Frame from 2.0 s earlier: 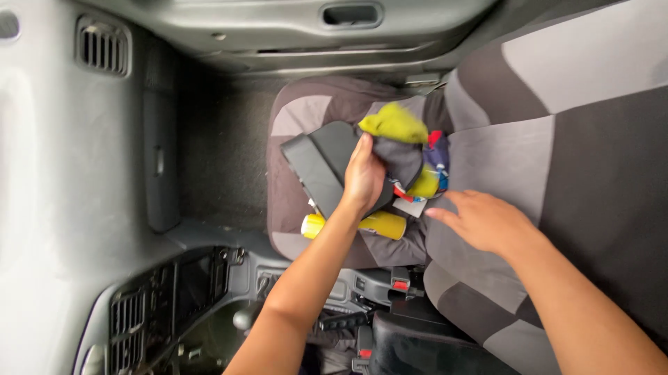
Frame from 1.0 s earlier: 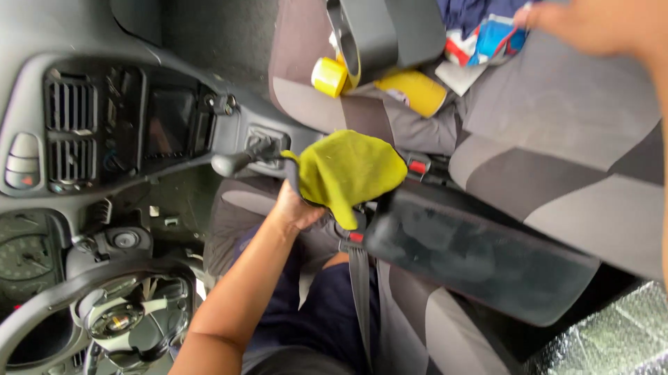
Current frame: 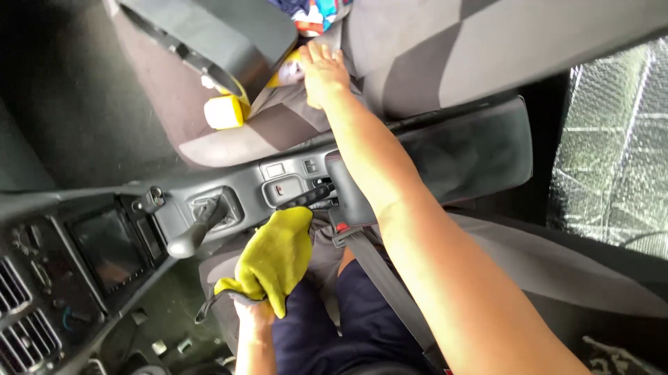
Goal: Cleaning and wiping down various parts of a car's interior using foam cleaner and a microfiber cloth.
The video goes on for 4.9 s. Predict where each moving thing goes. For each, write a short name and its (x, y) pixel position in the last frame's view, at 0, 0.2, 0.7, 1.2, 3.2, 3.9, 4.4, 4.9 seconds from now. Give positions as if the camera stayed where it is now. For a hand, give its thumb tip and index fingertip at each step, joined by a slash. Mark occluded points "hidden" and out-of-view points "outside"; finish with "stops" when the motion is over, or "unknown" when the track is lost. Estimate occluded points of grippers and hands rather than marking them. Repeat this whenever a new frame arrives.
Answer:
yellow microfiber cloth: (273, 256) (268, 252) (266, 254) (275, 241) (380, 149) (396, 109) (377, 118) (369, 130)
yellow foam cleaner spray can: (284, 75) (279, 82) (267, 102) (255, 112) (403, 183) (393, 113) (371, 131) (358, 151)
blue, red and white fabric: (311, 14) (311, 14) (311, 14) (311, 14) (311, 14) outside outside (230, 138)
left hand: (235, 276)/(255, 258) (228, 275)/(249, 254) (220, 274)/(249, 249) (249, 262)/(256, 250) unknown
right hand: (317, 96)/(302, 47) (301, 103)/(299, 61) (309, 115)/(305, 87) (313, 133)/(298, 89) (404, 265)/(375, 195) (377, 195)/(384, 138) (369, 208)/(368, 156) (369, 217)/(368, 162)

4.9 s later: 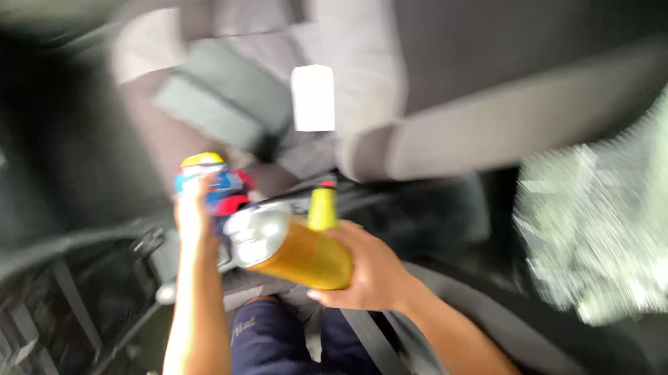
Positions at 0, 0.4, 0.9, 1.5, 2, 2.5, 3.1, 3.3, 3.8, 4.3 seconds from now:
yellow microfiber cloth: (323, 208) (326, 228) (337, 240) (327, 216) (322, 226) (340, 209) (339, 211) (338, 210) (337, 209) (340, 205)
yellow foam cleaner spray can: (290, 250) (279, 274) (292, 286) (297, 260) (352, 218) (374, 202) (377, 198) (378, 197) stops
yellow brush cap: (202, 162) (202, 162) (202, 162) (202, 162) (202, 162) (233, 158) (238, 155) (241, 154) (217, 242) (241, 239)
blue, red and white fabric: (216, 194) (250, 103) hidden hidden hidden hidden hidden hidden hidden hidden
black plastic cup holder: (224, 99) (224, 99) (224, 99) (224, 99) (224, 99) (224, 99) (251, 120) (255, 120) (251, 189) (267, 180)
left hand: (194, 174)/(203, 170) (226, 194)/(231, 169) outside (245, 116)/(196, 131) (210, 120)/(160, 124) (219, 150)/(216, 138) (226, 123)/(232, 131) (228, 124)/(235, 134) (208, 204)/(215, 209) (228, 211)/(245, 218)
right hand: (319, 289)/(321, 237) (324, 310)/(317, 259) (327, 327)/(312, 274) (321, 300)/(320, 248) (330, 264)/(344, 225) (347, 248)/(363, 216) (350, 246)/(363, 218) (349, 248)/(363, 219) (348, 246)/(361, 212) (350, 250)/(364, 210)

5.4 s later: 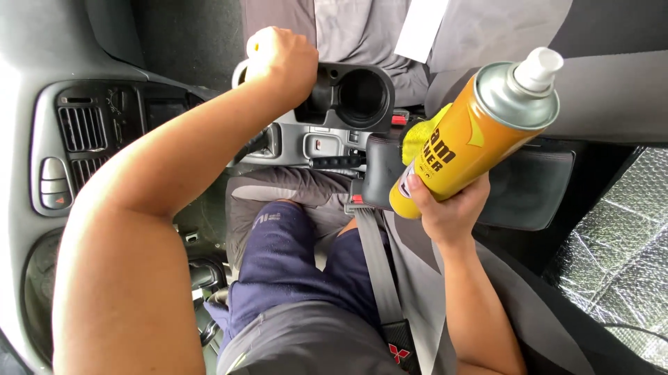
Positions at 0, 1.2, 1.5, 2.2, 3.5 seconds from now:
yellow microfiber cloth: (422, 135) (416, 130) (416, 132) (343, 100) (316, 154)
yellow foam cleaner spray can: (472, 138) (468, 137) (467, 139) (372, 65) (337, 129)
yellow brush cap: (255, 46) (289, 77) (291, 79) (206, 262) (87, 270)
black plastic cup holder: (324, 96) (334, 107) (334, 110) (324, 99) (324, 99)
left hand: (287, 78)/(285, 75) (319, 96)/(318, 89) (317, 86)/(323, 57) (188, 237)/(194, 241) (56, 267)/(56, 269)
right hand: (413, 175)/(441, 143) (408, 179)/(428, 150) (410, 178)/(437, 144) (353, 133)/(376, 77) (335, 176)/(336, 143)

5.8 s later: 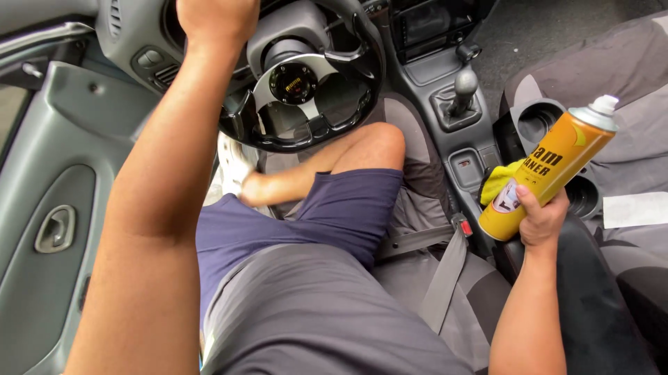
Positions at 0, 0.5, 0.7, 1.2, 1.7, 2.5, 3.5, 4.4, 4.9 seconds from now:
yellow microfiber cloth: (499, 180) (500, 180) (500, 182) (469, 162) (373, 155) (241, 177) (193, 164) (192, 166) (187, 171)
yellow foam cleaner spray can: (545, 170) (548, 171) (545, 173) (511, 156) (399, 159) (262, 174) (196, 138) (221, 151) (227, 146)
yellow brush cap: hidden hidden hidden (281, 154) (289, 177) (225, 183) (187, 164) (186, 170) (182, 176)
right hand: (523, 187)/(528, 171) (526, 185)/(526, 169) (526, 186)/(525, 171) (494, 184)/(501, 157) (393, 198)/(387, 177) (265, 204)/(253, 174) (204, 138)/(166, 110) (207, 142)/(198, 106) (219, 153)/(198, 137)

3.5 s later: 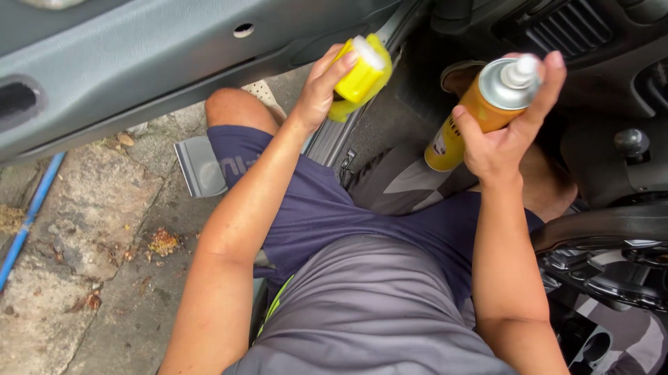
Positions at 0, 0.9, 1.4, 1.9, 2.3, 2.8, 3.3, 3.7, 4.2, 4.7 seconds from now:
yellow microfiber cloth: (367, 81) (350, 72) (336, 69) (323, 73) (327, 72) (328, 74) (336, 80) (329, 88) (330, 89) (357, 84)
yellow foam cleaner spray can: (480, 112) (448, 138) (421, 109) (415, 116) (375, 146) (418, 110) (415, 110) (413, 72) (424, 142) outside
yellow brush cap: (358, 71) (333, 63) (320, 66) (306, 70) (311, 70) (312, 71) (323, 72) (320, 76) (322, 73) (344, 59)
left hand: (347, 58)/(363, 57) (316, 47)/(342, 46) (310, 54)/(328, 46) (293, 60)/(313, 48) (300, 58)/(316, 48) (300, 59)/(317, 49) (315, 60)/(329, 61) (309, 61)/(322, 64) (312, 56)/(327, 56) (333, 42)/(347, 39)
right hand: (459, 102)/(559, 65) (458, 112)/(493, 50) (391, 94)/(394, 45) (383, 95)/(387, 55) (347, 143)/(332, 106) (389, 79)/(399, 36) (404, 69)/(440, 27) (417, 18)/outside (413, 118)/(475, 76) outside

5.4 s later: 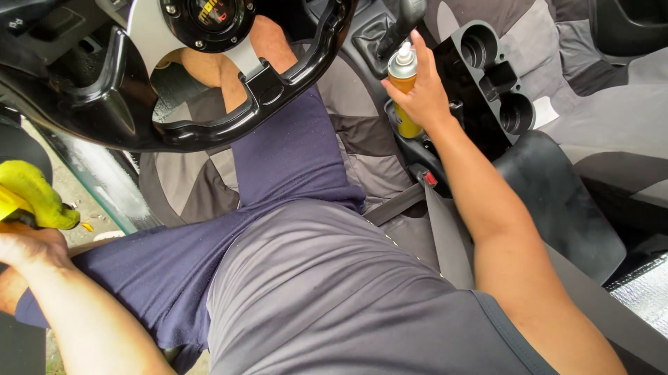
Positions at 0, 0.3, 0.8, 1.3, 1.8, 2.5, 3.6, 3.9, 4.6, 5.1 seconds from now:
yellow microfiber cloth: (39, 191) (42, 188) (46, 183) (63, 158) (68, 162) (105, 146) (70, 113) (93, 164) (121, 166) (130, 169)
yellow foam cleaner spray can: (405, 92) (407, 82) (393, 77) (393, 77) (393, 77) (393, 77) hidden hidden hidden hidden
yellow brush cap: outside outside outside (21, 196) outside (2, 251) (7, 246) (18, 234) stops
right hand: (384, 85)/(416, 31) (386, 77)/(438, 31) (379, 87)/(415, 57) (186, 184)/(166, 164) (24, 151)/(42, 144) (96, 132)/(95, 123) (71, 158)/(71, 135) (114, 172)/(104, 170) (116, 194)/(101, 182) (132, 189)/(135, 183)

